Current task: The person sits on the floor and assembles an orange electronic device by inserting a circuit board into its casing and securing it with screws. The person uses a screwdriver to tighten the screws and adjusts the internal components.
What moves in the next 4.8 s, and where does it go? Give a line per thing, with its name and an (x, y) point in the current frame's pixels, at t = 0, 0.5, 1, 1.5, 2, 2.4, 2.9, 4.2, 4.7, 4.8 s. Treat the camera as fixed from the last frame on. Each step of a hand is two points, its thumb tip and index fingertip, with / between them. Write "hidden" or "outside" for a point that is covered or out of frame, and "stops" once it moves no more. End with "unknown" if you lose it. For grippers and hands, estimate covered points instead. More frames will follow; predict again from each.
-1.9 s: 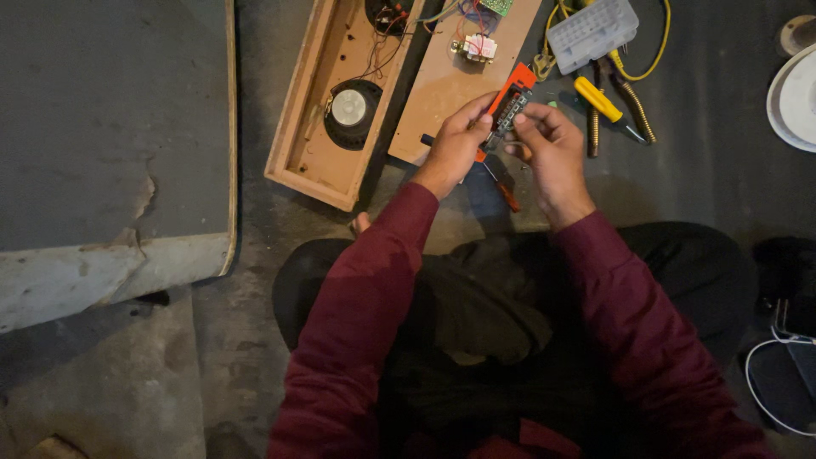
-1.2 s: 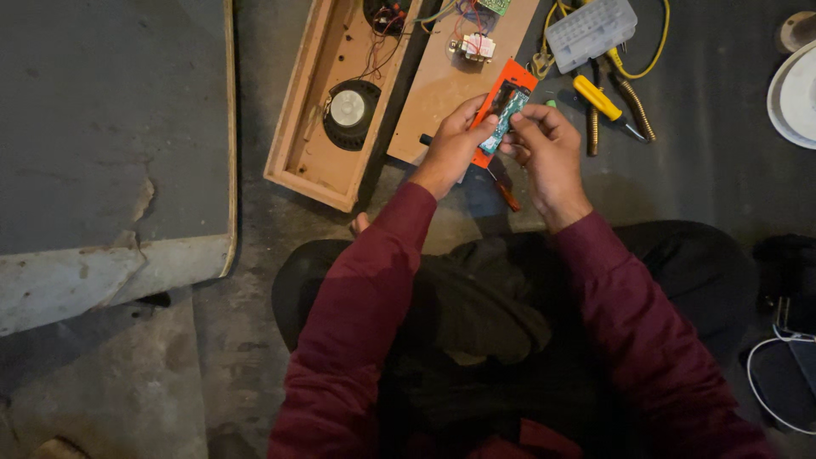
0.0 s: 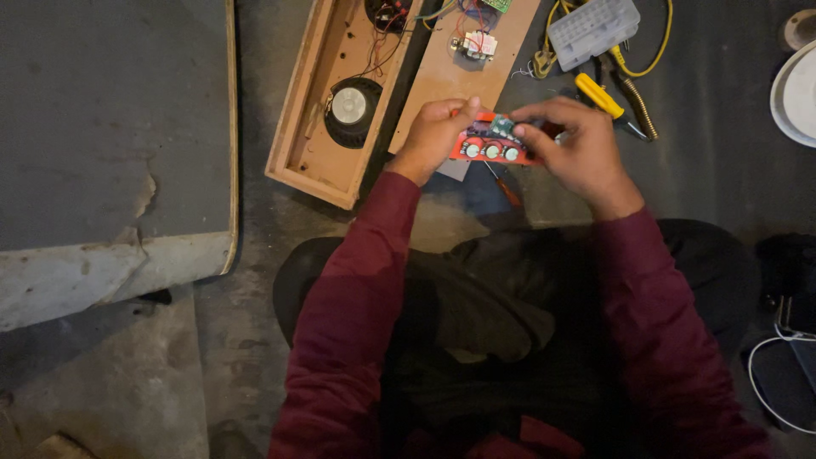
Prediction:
orange control panel casing: (492, 143) (493, 157) (492, 159) (490, 160) (490, 156) (489, 156) (490, 157) (487, 147) (480, 151) (480, 151)
small green circuit board: (506, 130) (498, 142) (491, 144) (491, 145) (490, 142) (489, 142) (490, 143) (517, 123) (496, 146) (493, 147)
left hand: (474, 102)/(487, 120) (474, 94)/(487, 124) (475, 96)/(489, 126) (475, 98)/(488, 127) (472, 94)/(486, 123) (474, 94)/(486, 123) (477, 95)/(487, 123) (479, 92)/(490, 116) (475, 88)/(472, 119) (476, 87)/(470, 120)
right hand: (517, 131)/(515, 115) (507, 140)/(505, 124) (499, 141)/(498, 127) (500, 139)/(499, 123) (499, 144)/(497, 128) (499, 144)/(497, 127) (502, 143)/(500, 128) (525, 116)/(527, 103) (504, 140)/(501, 126) (502, 141)/(497, 125)

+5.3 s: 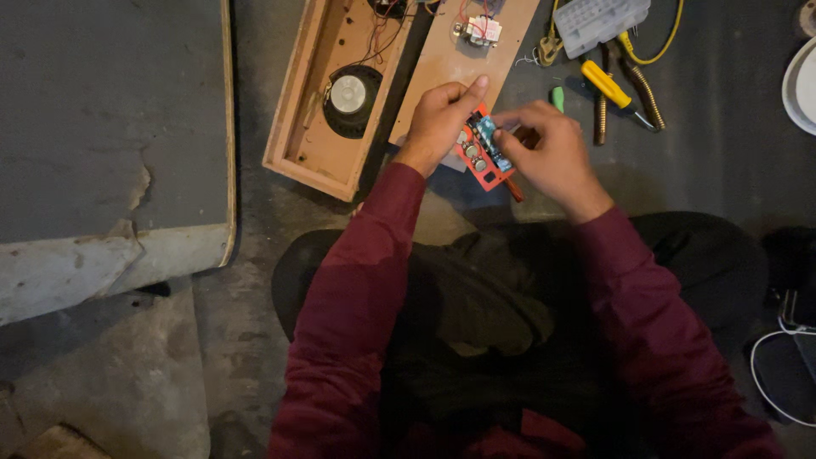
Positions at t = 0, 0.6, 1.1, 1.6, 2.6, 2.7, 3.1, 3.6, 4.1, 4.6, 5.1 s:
orange control panel casing: (482, 148) (482, 145) (477, 130) (476, 132) (481, 138) (482, 139) (484, 134) (485, 133) (487, 136) stops
small green circuit board: (492, 143) (490, 140) (550, 120) (510, 120) (487, 130) (487, 129) (490, 124) stops
left hand: (482, 81)/(475, 115) (480, 78)/(474, 112) (456, 69)/(466, 99) (464, 74)/(471, 100) (475, 77)/(480, 104) (477, 76)/(478, 105) (476, 78)/(479, 100) (475, 77)/(479, 97) (476, 79)/(479, 99) (483, 81)/(477, 95) (482, 80)/(478, 92)
right hand: (500, 136)/(496, 120) (499, 139)/(496, 122) (565, 124)/(562, 99) (519, 117)/(525, 105) (495, 132)/(492, 118) (495, 134)/(492, 119) (497, 132)/(497, 113) (498, 131)/(495, 113) (498, 132)/(496, 116) stops

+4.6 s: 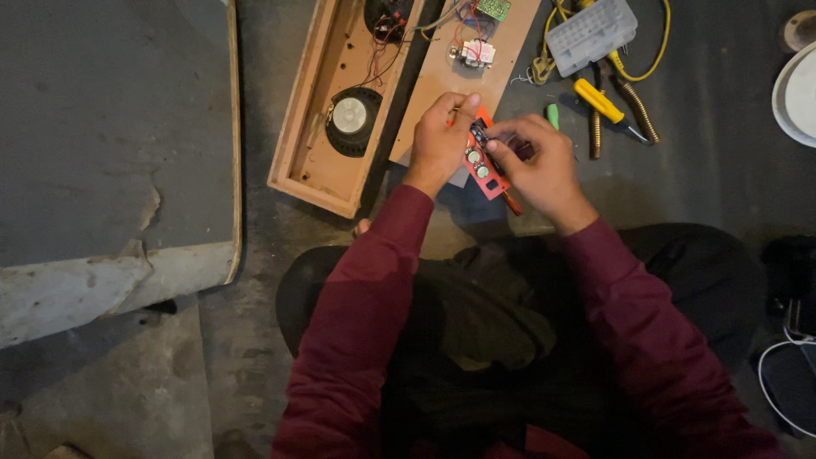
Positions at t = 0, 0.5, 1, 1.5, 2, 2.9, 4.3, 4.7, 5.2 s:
orange control panel casing: (482, 153) (484, 157) (477, 141) (477, 149) (479, 149) (482, 150) (489, 124) (488, 114) (489, 115)
small green circuit board: (485, 142) (486, 140) (532, 129) (485, 143) (483, 140) (485, 140) (495, 122) (492, 115) (494, 115)
left hand: (477, 99)/(472, 112) (476, 98)/(473, 109) (457, 87)/(454, 96) (465, 92)/(458, 101) (473, 93)/(469, 102) (474, 95)/(469, 106) (489, 136)/(478, 94) (485, 120)/(469, 82) (486, 119)/(469, 85)
right hand: (492, 147)/(490, 132) (494, 147)/(495, 133) (541, 116)/(538, 109) (492, 144)/(494, 131) (490, 150)/(490, 134) (492, 148)/(494, 130) (499, 141)/(502, 117) (503, 137)/(512, 99) (507, 135)/(515, 99)

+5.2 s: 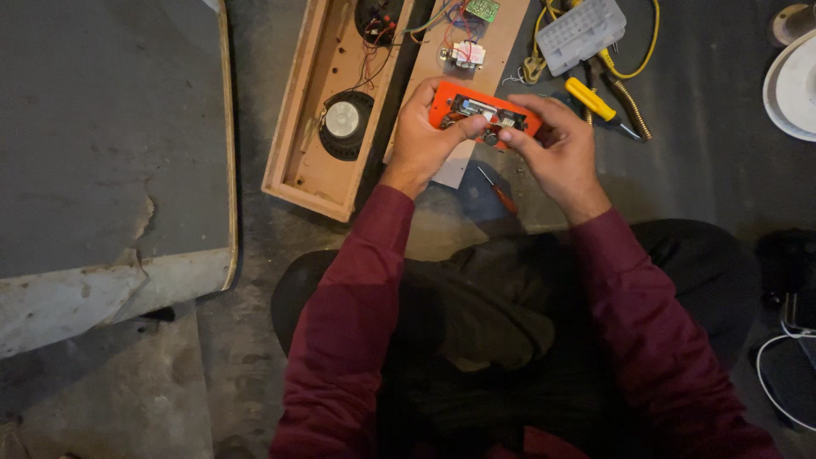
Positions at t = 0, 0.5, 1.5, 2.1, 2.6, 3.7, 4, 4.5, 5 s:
orange control panel casing: (485, 116) (487, 111) (497, 107) (499, 110) (500, 110) (498, 120) (498, 117) stops
small green circuit board: (490, 116) (487, 113) (492, 112) (499, 119) (498, 117) (497, 126) (500, 125) (506, 121) (511, 117)
left hand: (482, 120)/(464, 86) (480, 126)/(459, 89) (498, 121)/(464, 91) (505, 132)/(501, 95) (507, 129)/(496, 92) (504, 136)/(497, 103) (513, 140)/(500, 101) (506, 136)/(502, 100) (498, 129)/(504, 97)
right hand: (503, 136)/(511, 99) (512, 132)/(522, 93) (518, 123)/(532, 88) (511, 130)/(524, 94) (515, 122)/(533, 84) (526, 114)/(525, 94) (529, 115)/(535, 91) (519, 118)/(522, 103) (522, 120)/(514, 104)

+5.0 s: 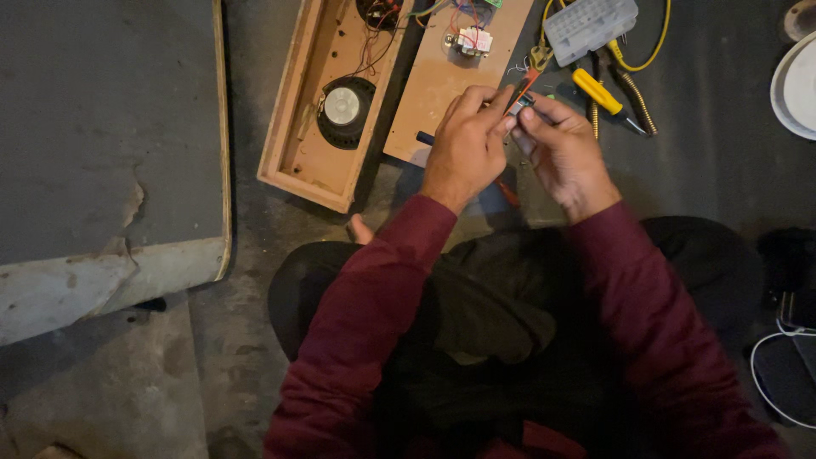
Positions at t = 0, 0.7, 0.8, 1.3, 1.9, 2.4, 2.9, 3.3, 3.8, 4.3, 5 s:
orange control panel casing: (509, 107) (498, 121) (500, 121) (511, 133) (516, 137) (492, 129) (504, 133) (506, 124) (507, 123) (505, 123) (515, 117)
small green circuit board: (518, 110) (489, 121) (493, 124) (501, 123) (512, 119) (479, 127) hidden hidden hidden hidden hidden
left hand: (504, 122)/(512, 89) (488, 106)/(492, 78) (488, 106)/(496, 82) (507, 120)/(505, 79) (504, 123)/(512, 80) (479, 113)/(495, 76) (482, 101)/(506, 102) (495, 104)/(514, 104) (499, 108)/(504, 94) (505, 109)/(500, 101) (513, 110)/(500, 89)
right hand: (528, 113)/(521, 96) (524, 107)/(535, 73) (525, 111)/(536, 76) (517, 113)/(519, 101) (518, 118)/(524, 88) (531, 103)/(514, 79) (516, 115)/(521, 96) (542, 95)/(526, 89) (534, 99)/(515, 99) (537, 99)/(515, 97) (553, 118)/(516, 101)

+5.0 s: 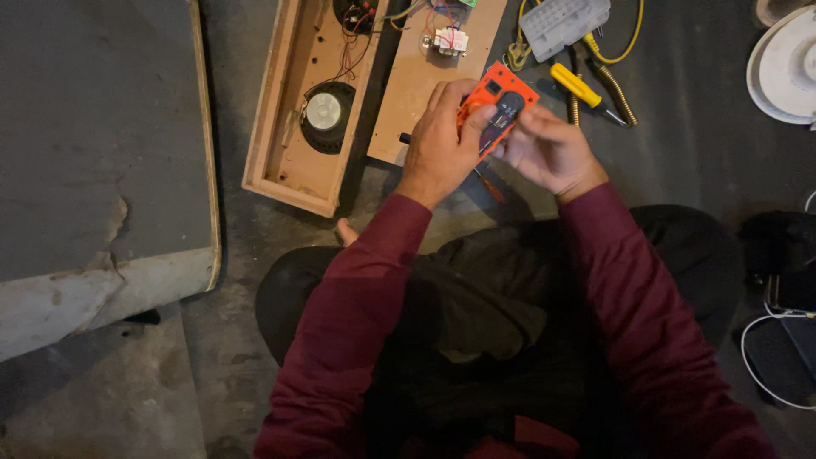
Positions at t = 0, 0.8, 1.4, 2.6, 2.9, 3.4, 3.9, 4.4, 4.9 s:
orange control panel casing: (491, 115) (494, 110) (498, 112) (481, 94) (481, 95) (473, 86) (476, 86) (469, 89) (476, 92)
left hand: (488, 107)/(475, 88) (490, 105)/(477, 80) (494, 109)/(480, 82) (472, 118)/(466, 97) (472, 117)/(469, 101) (474, 108)/(471, 94) (476, 107)/(475, 91) (470, 100)/(477, 90) (479, 108)/(479, 97)
right hand: (527, 113)/(492, 99) (507, 133)/(488, 104) (515, 133)/(490, 113) (488, 116)/(480, 109) (486, 116)/(477, 112) (482, 123)/(484, 92) (488, 121)/(484, 94) (492, 111)/(486, 97) (487, 119)/(490, 102)

